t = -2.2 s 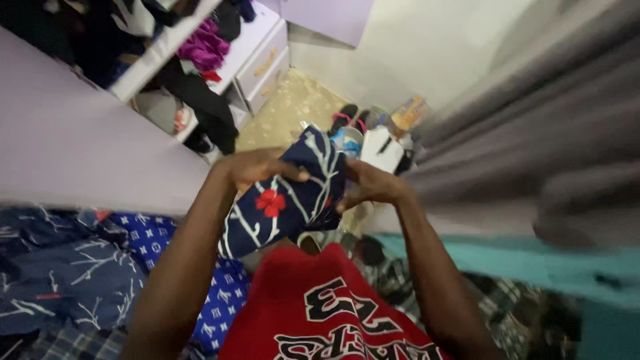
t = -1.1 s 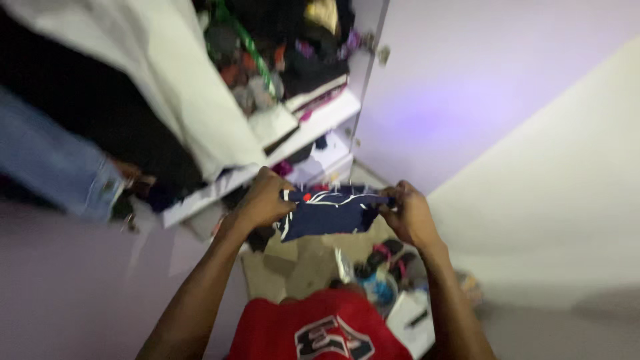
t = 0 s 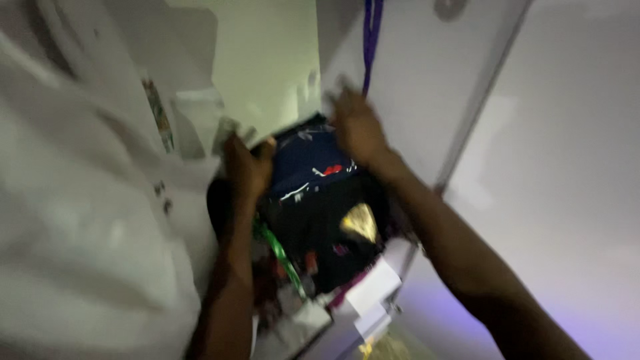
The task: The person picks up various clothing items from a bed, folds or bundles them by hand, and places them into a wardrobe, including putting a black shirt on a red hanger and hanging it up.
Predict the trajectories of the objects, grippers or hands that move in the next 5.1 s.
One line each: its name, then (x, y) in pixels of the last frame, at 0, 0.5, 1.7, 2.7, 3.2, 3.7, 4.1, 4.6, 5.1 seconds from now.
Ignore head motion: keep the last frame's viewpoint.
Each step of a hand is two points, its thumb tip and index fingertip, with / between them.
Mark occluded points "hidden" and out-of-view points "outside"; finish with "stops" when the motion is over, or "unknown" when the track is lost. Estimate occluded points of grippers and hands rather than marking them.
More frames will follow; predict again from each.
navy floral folded cloth: (306, 160) (304, 162) (394, 266) hidden hidden hidden hidden hidden hidden
left hand: (273, 143)/(246, 130) (300, 160)/(277, 140) outside unknown
right hand: (332, 123)/(331, 103) (318, 131)/(323, 126) outside outside outside outside unknown

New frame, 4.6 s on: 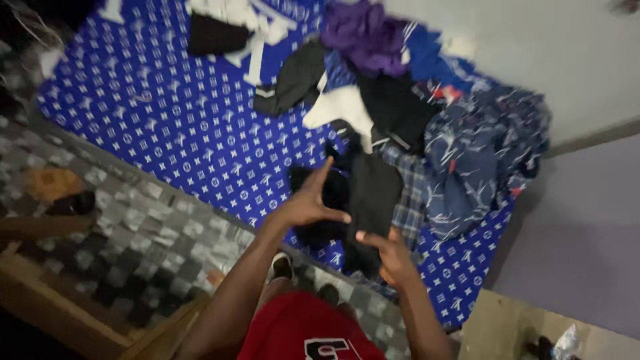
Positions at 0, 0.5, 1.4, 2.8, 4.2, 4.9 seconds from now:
black collared shirt: (355, 200) (400, 252) (470, 280) (437, 295) outside outside
left hand: (341, 210)/(326, 162) (361, 236)/(373, 199) (382, 202)/(381, 193) (429, 259)/(455, 252) outside outside
right hand: (362, 235)/(359, 215) (477, 327)/(470, 280) outside outside outside outside

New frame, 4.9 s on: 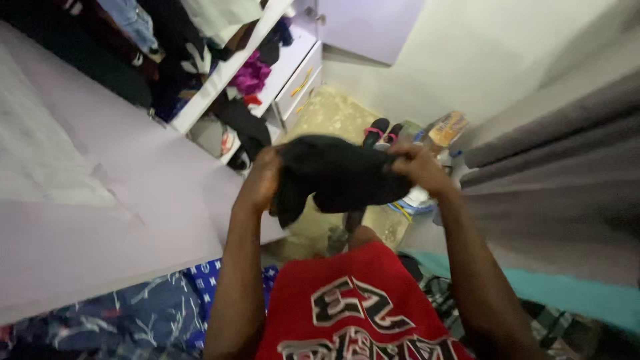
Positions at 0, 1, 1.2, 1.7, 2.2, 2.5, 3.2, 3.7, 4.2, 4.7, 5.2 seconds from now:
black collared shirt: (338, 175) outside outside outside outside outside outside outside outside outside outside
left hand: (292, 153)/(309, 150) outside outside outside outside outside outside outside outside outside outside
right hand: (393, 164)/(389, 152) outside outside outside outside outside outside outside outside outside outside

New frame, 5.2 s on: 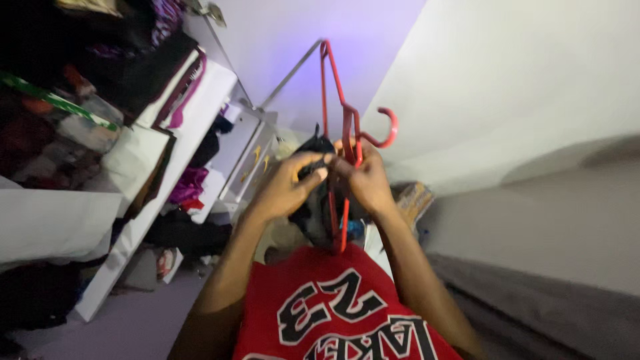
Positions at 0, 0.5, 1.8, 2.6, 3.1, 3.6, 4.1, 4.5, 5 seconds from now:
black collared shirt: (318, 190) (303, 174) (294, 158) (269, 141) (262, 98) (209, 134) (250, 135) (291, 152) (290, 140)
red plastic hanger: (345, 138) (319, 129) (372, 121) (298, 159) (255, 146) (201, 157) (258, 136) (311, 131) (309, 132)
left hand: (324, 170)/(322, 158) (304, 155)/(300, 155) (269, 122)/(276, 124) (272, 161)/(270, 141) (236, 176)/(224, 159) (184, 202)/(180, 179) (201, 166)/(203, 148) (235, 151)/(242, 130) (228, 157)/(231, 139)
right hand: (327, 157)/(332, 149) (321, 157)/(325, 153) (376, 148)/(377, 127) (297, 164)/(297, 129) (255, 143)/(254, 105) (209, 149)/(206, 123) (286, 123)/(290, 114) (341, 121)/(342, 112) (319, 127)/(321, 120)

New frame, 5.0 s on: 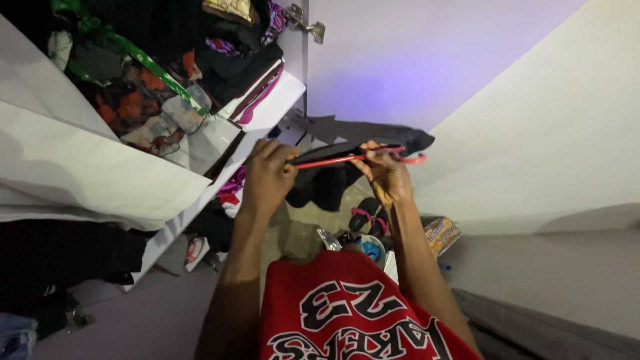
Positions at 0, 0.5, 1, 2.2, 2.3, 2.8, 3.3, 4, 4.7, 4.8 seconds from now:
black collared shirt: (345, 160) (343, 154) (327, 167) (261, 187) (237, 194) (210, 170) outside outside outside outside
red plastic hanger: (360, 156) (372, 151) (338, 147) (233, 90) (194, 70) (98, 55) outside hidden hidden hidden
yellow plastic hanger: hidden hidden hidden hidden hidden outside outside outside (58, 61) (123, 164)
left hand: (288, 167)/(295, 151) (285, 161)/(289, 146) (301, 163)/(289, 137) (183, 108)/(136, 90) (155, 106)/(106, 90) outside outside outside outside outside
right hand: (372, 153)/(373, 146) (365, 148)/(375, 147) (330, 143)/(328, 148) (352, 105)/(355, 88) (334, 103)/(335, 88) (197, 42)/(197, 20) outside outside (224, 132)/(214, 118) (222, 184)/(210, 174)

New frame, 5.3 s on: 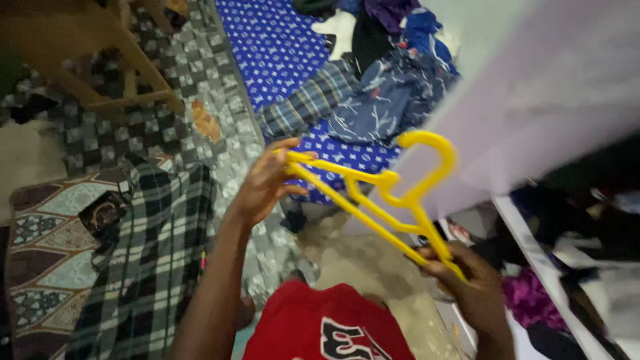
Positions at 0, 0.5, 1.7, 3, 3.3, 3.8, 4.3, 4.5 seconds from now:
yellow plastic hanger: (385, 200) (280, 141) (335, 147) (350, 163) stops
black folded garment: (370, 42) (370, 42) (370, 42) outside outside outside (236, 27) (243, 21)
left hand: (281, 155)/(297, 143) (218, 100)/(225, 97) (335, 57)/(336, 61) (300, 14)/(304, 27) outside outside/(259, 4) (249, 6)/(264, 21) (236, 37)/(262, 43)
right hand: (436, 264)/(433, 251) (300, 164)/(302, 161) (346, 101)/(345, 105) (344, 27)/(348, 39) (344, 17)/(335, 23) (305, 58)/(319, 68) (260, 81)/(308, 102) (247, 86)/(291, 108)

